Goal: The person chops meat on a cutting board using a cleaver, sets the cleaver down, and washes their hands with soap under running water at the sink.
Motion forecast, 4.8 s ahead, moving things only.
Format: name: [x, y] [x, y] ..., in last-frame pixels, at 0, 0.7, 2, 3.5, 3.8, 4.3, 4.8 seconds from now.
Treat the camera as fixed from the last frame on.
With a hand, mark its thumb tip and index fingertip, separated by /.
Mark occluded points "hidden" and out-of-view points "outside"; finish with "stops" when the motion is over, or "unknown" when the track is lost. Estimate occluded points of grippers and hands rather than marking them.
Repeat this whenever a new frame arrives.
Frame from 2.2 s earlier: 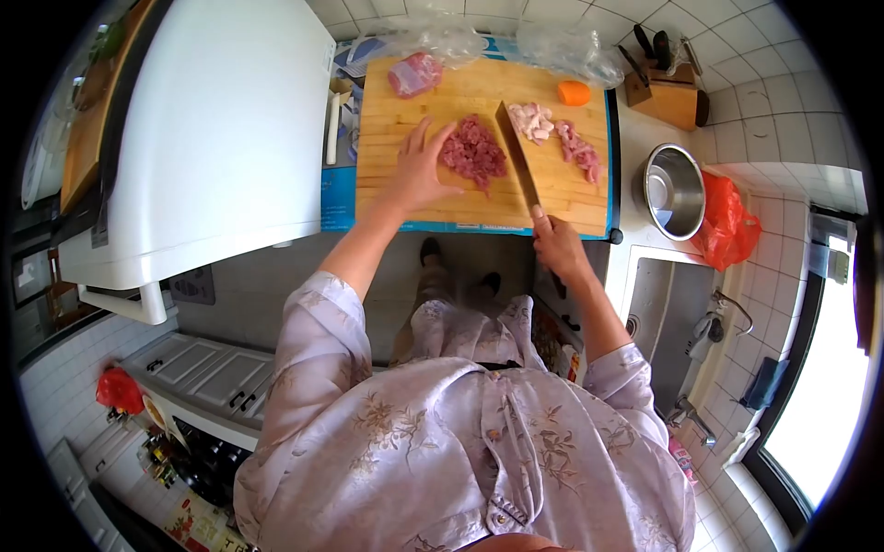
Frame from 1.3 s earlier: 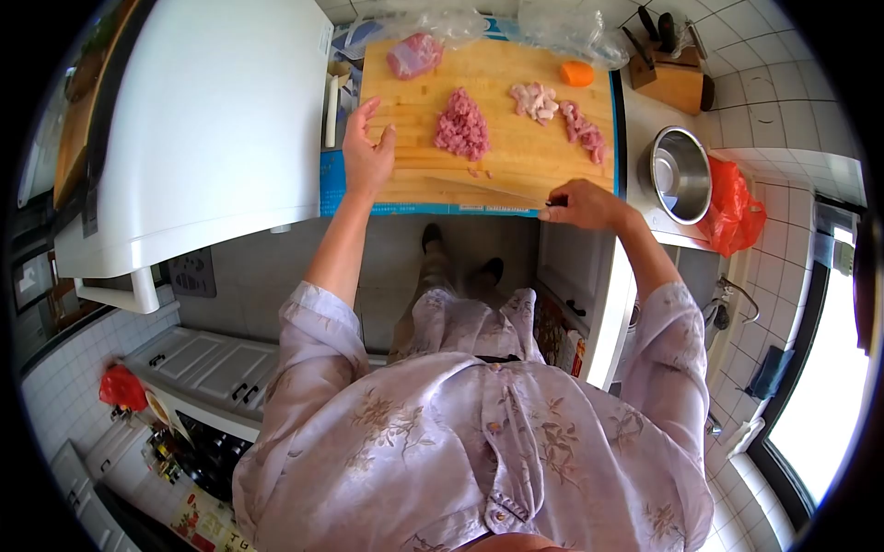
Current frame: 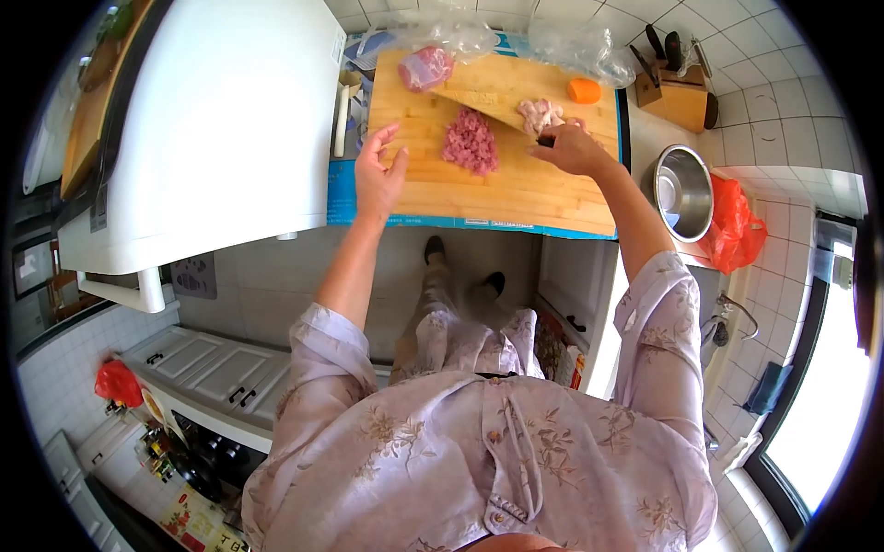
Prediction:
cleaver with black handle: [503, 116] [531, 148] [579, 150] [551, 188] [549, 199] stops
pile of white fat pieces: [540, 115] [540, 115] [544, 118] [548, 147] stops
left hand: [403, 149]/[397, 127] [408, 142]/[402, 122] [541, 121]/[526, 98] [561, 124]/[554, 114] [515, 104]/[547, 97] [566, 140]/[565, 132] [630, 181]/[636, 179]
right hand: [531, 152]/[548, 150] [547, 185]/[551, 207] [587, 178]/[585, 200] [547, 237]/[575, 201] [562, 252]/[588, 220] [576, 275]/[596, 259] [659, 372]/[655, 365]

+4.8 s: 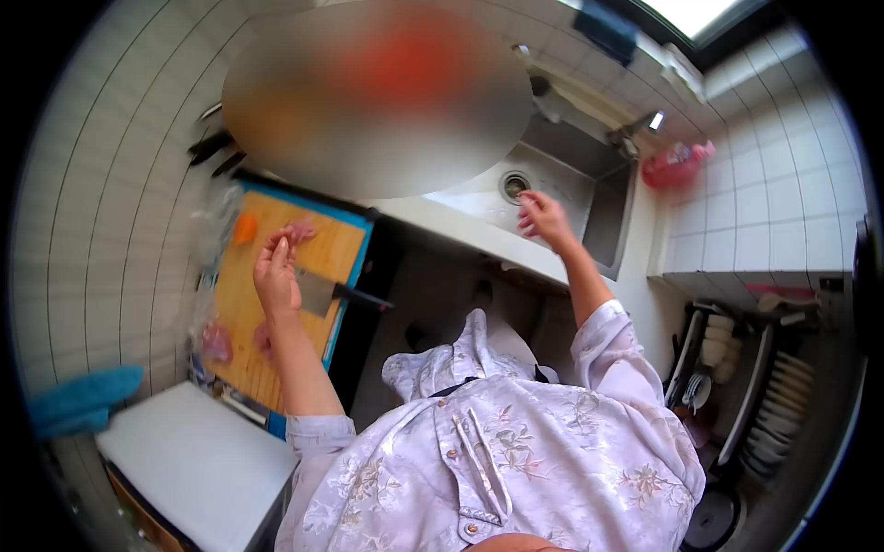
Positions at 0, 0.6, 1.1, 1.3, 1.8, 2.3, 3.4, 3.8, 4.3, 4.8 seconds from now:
metal faucet lever: [628, 149] [628, 149] [628, 149] [628, 149] [628, 149] [635, 159] [628, 167] stops
left hand: [286, 241]/[286, 233] [518, 144]/[520, 138] [551, 141]/[554, 138] [565, 142]/[566, 140] [581, 150]/[582, 147] [566, 157]/[569, 157] [588, 158]/[593, 159] [583, 157]/[588, 164] [587, 152]/[589, 154] [591, 168]/[600, 171]
right hand: [521, 199]/[519, 197] [714, 146]/[700, 148] [708, 145]/[700, 147] [708, 145]/[699, 147] [707, 146]/[697, 150] [628, 147]/[633, 161] [616, 166]/[603, 164] [600, 160]/[593, 160] [591, 156]/[587, 155] [605, 171]/[595, 175]

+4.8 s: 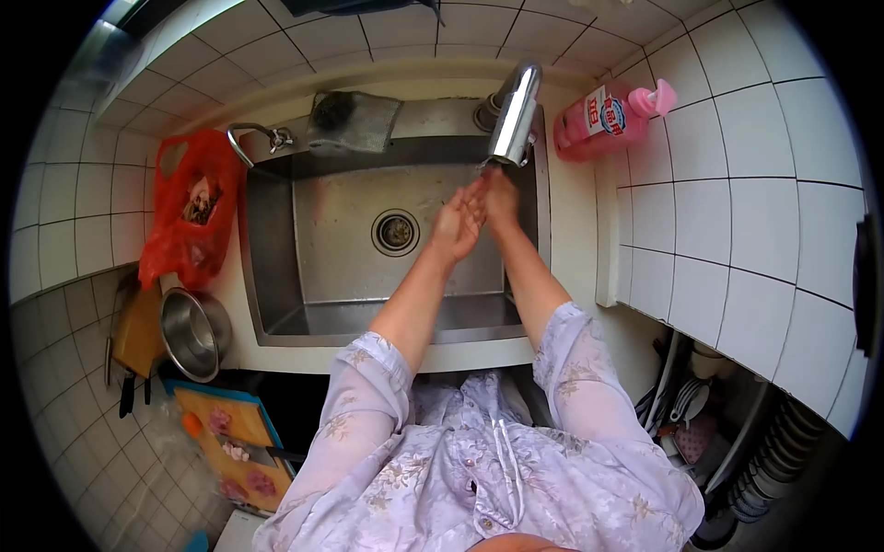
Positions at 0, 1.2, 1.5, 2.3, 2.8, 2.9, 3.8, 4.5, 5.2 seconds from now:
left hand: [463, 189]/[482, 180] [453, 180]/[469, 172] [455, 179]/[470, 168] [456, 184]/[467, 173] [447, 198]/[460, 195] [457, 194]/[465, 194] [443, 179]/[456, 181] [466, 201]/[466, 195] [463, 198]/[465, 190]
right hand: [494, 170]/[486, 173] [520, 144]/[520, 144] [524, 142]/[521, 145] [468, 179]/[458, 178] [447, 188]/[454, 197] [440, 187]/[444, 191] [448, 198]/[450, 190] [461, 188]/[451, 192] [463, 189]/[449, 194]

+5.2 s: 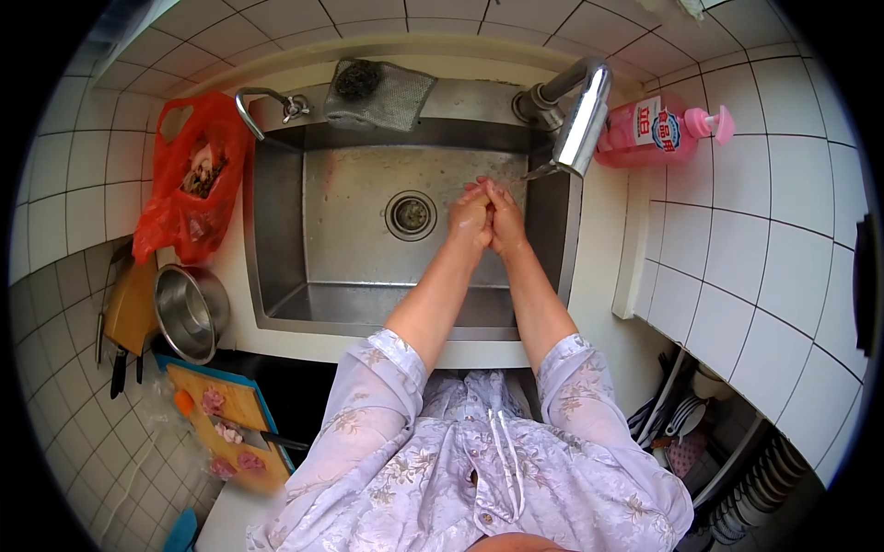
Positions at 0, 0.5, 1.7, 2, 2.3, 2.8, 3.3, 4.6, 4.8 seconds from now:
left hand: [490, 189]/[493, 180] [495, 180]/[496, 172] [500, 192]/[498, 186] [471, 187]/[482, 189] [499, 185]/[506, 200] [475, 178]/[486, 170] [497, 187]/[495, 172] [450, 229]/[457, 242] [422, 227]/[435, 230]
right hand: [492, 180]/[477, 183] [477, 183]/[479, 176] [484, 170]/[471, 173] [497, 154]/[487, 169] [488, 195]/[480, 203] [472, 148]/[469, 167] [501, 166]/[480, 163] [454, 239]/[446, 250] [412, 239]/[420, 248]

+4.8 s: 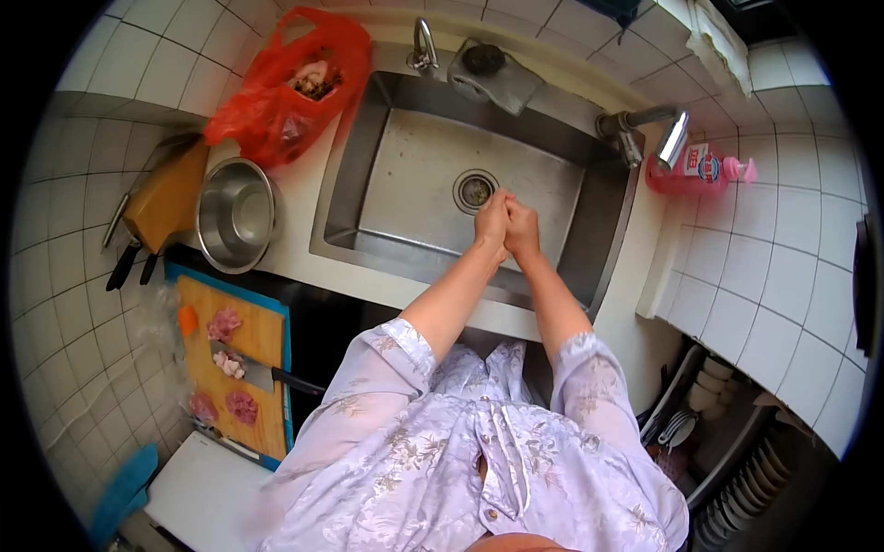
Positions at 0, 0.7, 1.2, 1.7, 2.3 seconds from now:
left hand: [508, 195]/[516, 201] [517, 191]/[519, 185] [527, 214]/[536, 207] [503, 217]/[509, 214] [467, 198]/[479, 213]
right hand: [500, 201]/[500, 213] [539, 183]/[511, 170] [509, 197]/[501, 198] [503, 184]/[499, 201] [459, 212]/[456, 227]

